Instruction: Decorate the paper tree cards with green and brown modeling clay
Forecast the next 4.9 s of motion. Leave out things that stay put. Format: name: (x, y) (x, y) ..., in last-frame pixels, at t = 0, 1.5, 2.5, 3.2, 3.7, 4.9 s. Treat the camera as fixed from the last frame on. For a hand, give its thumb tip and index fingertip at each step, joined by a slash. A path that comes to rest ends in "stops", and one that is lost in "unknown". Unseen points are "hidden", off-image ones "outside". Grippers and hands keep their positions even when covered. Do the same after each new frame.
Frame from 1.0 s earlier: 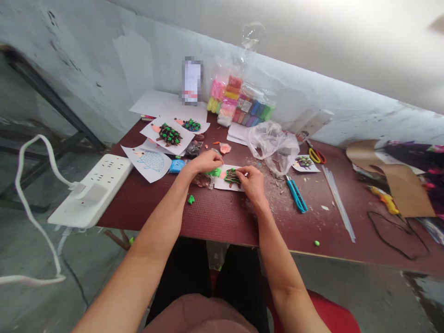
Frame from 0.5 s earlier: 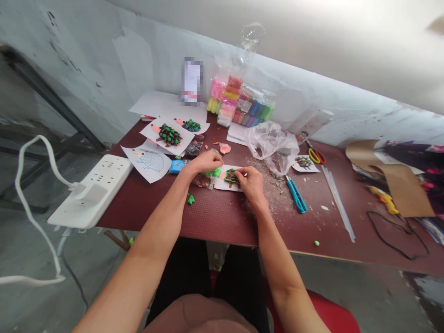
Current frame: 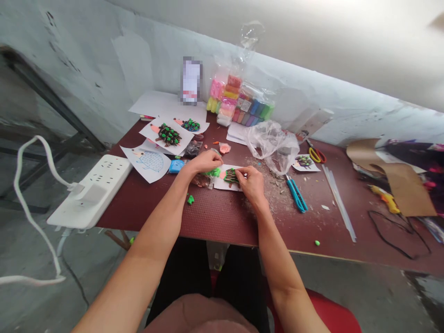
green modeling clay lump: (215, 172) (225, 167) (229, 169) (226, 165) (221, 163) (217, 164)
left hand: (219, 164)/(222, 168) (237, 150)/(233, 160) (237, 155)/(235, 165) (238, 157)/(234, 161) (234, 152)/(231, 156) (233, 154)/(229, 157)
right hand: (237, 171)/(233, 172) (232, 171)/(230, 169) (232, 171)/(230, 171) (255, 162)/(256, 165) (244, 166)/(246, 168) (246, 168)/(246, 166)

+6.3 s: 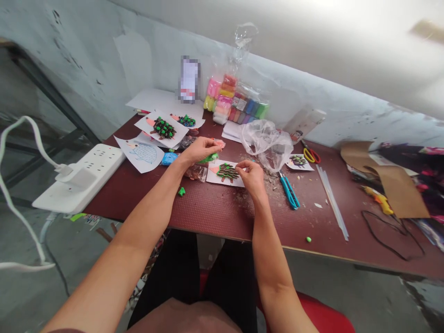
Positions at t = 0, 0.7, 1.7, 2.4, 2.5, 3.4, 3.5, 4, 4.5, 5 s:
green modeling clay lump: (211, 157) (212, 156) (212, 157) (212, 158) (214, 160) (221, 165) (222, 163) (224, 163) (224, 165) (223, 169)
left hand: (225, 148)/(221, 153) (226, 147)/(224, 150) (226, 147)/(224, 150) (225, 148)/(223, 154) (226, 151)/(223, 156) (232, 154)/(230, 158) (232, 152)/(230, 158) (234, 151)/(230, 156) (231, 152)/(233, 157) (233, 157)/(234, 162)
right hand: (237, 168)/(235, 169) (235, 169)/(233, 169) (235, 169)/(231, 169) (234, 163)/(232, 165) (230, 162)/(228, 165) (224, 164)/(226, 163) (225, 164)/(228, 164) (228, 166)/(231, 163) (228, 166)/(226, 164) (228, 168)/(225, 169)

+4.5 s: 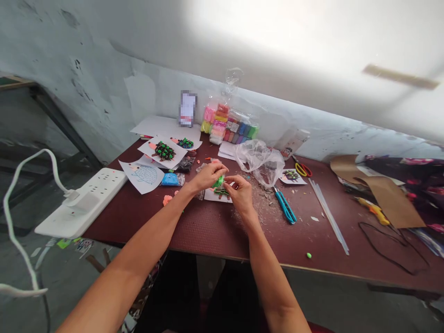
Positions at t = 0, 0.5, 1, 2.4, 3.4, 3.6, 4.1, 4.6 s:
green modeling clay lump: (220, 182) (219, 186) (212, 176) (198, 182) stops
left hand: (226, 170)/(228, 174) (228, 175)/(230, 179) (222, 164)/(222, 168) (209, 174)/(204, 178) stops
right hand: (223, 183)/(222, 182) (223, 185)/(221, 186) (236, 177)/(234, 173) (233, 183)/(230, 180) (229, 185)/(227, 184) (229, 186)/(226, 185) stops

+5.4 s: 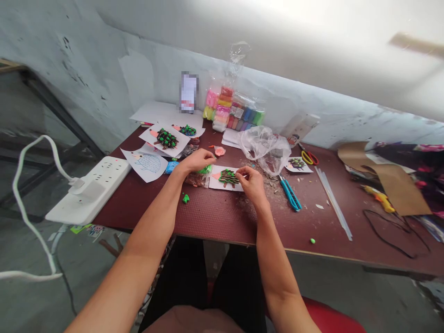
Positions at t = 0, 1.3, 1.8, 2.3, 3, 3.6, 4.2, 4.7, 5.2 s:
green modeling clay lump: (205, 170) (205, 170) (206, 170) (205, 170) (205, 170) (205, 170) (205, 170) (205, 170) (214, 167)
left hand: (216, 162)/(212, 167) (215, 162)/(211, 167) (216, 162)/(211, 167) (215, 162)/(212, 167) (215, 162)/(212, 167) (215, 162)/(210, 167) (215, 162)/(211, 167) (215, 162)/(211, 167) (223, 155)/(222, 162)
right hand: (236, 174)/(235, 175) (234, 177)/(232, 177) (235, 176)/(232, 176) (234, 178)/(230, 177) (234, 178)/(231, 179) (233, 178)/(230, 176) (233, 177)/(230, 178) (235, 175)/(232, 177) (228, 171)/(226, 173)

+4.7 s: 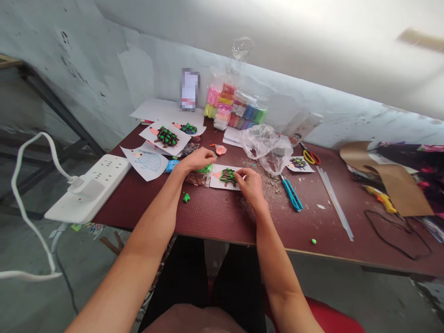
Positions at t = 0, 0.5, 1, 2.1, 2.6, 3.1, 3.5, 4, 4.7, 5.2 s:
green modeling clay lump: (206, 169) (215, 166) (223, 172) (223, 172) (216, 162) (208, 166) (206, 168) stops
left hand: (216, 161)/(212, 166) (225, 154)/(223, 161) (230, 159)/(233, 164) (232, 159)/(233, 163) (224, 149)/(227, 152) (216, 156)/(216, 161) (216, 159)/(215, 163) stops
right hand: (236, 174)/(234, 176) (229, 171)/(228, 173) (227, 173)/(225, 172) (228, 172)/(228, 177) (237, 165)/(243, 171) (234, 174)/(233, 173) (239, 170)/(241, 180) (238, 175)/(234, 174) (232, 179)/(231, 183) (235, 178)/(233, 180)

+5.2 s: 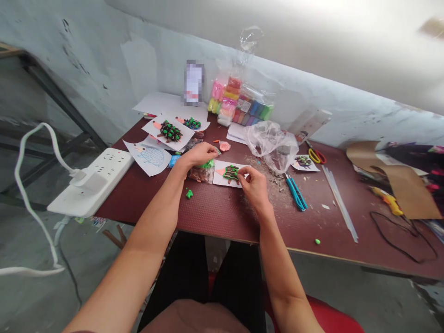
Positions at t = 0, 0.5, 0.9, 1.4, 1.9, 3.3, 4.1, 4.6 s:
green modeling clay lump: (207, 164) (208, 164) (208, 164) (211, 163) (225, 170) (211, 162) (207, 161) (207, 163)
left hand: (218, 155)/(215, 161) (218, 156)/(216, 161) (218, 155)/(215, 161) (221, 155)/(219, 160) (232, 160)/(235, 164) (218, 151)/(220, 155) (215, 152)/(216, 155) (216, 154)/(216, 159)
right hand: (238, 176)/(237, 177) (238, 173)/(237, 177) (237, 176)/(233, 178) (235, 174)/(234, 177) (230, 175)/(228, 173) (237, 171)/(236, 172) (234, 175)/(236, 178) (234, 178)/(231, 177)

